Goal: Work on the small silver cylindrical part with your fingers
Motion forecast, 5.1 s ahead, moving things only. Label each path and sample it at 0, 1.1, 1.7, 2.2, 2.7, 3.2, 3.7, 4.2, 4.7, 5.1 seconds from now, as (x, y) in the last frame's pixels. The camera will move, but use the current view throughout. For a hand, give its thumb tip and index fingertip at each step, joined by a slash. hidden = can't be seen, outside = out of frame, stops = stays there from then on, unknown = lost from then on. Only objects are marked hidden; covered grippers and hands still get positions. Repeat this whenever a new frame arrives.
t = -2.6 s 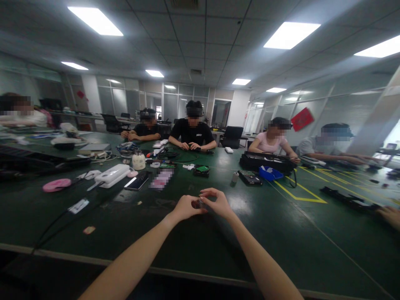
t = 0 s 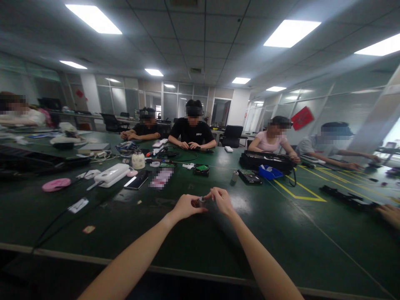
right hand: (211, 188)/(213, 200) (207, 188)/(203, 196) (206, 189)/(201, 191) (207, 190)/(203, 190) (205, 199)/(201, 190) (209, 192)/(209, 184) (210, 201)/(208, 194) (202, 195)/(201, 190) (205, 193)/(204, 188) (206, 193)/(203, 188)

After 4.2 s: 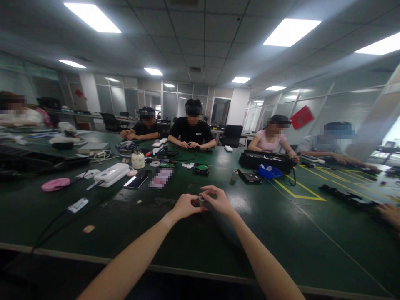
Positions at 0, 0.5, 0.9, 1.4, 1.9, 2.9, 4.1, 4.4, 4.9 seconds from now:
right hand: (203, 195)/(201, 189) (205, 193)/(204, 187) (206, 192)/(203, 188) (206, 198)/(203, 188) (204, 200)/(202, 189) (210, 201)/(210, 197) (204, 195)/(204, 198) (205, 197)/(205, 199) (204, 199)/(203, 197)

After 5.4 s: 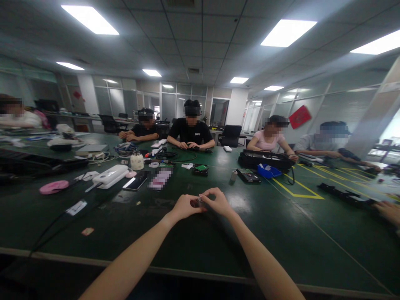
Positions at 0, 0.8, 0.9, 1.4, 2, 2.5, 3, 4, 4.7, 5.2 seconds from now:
right hand: (202, 195)/(203, 198) (209, 190)/(204, 196) (208, 189)/(207, 198) stops

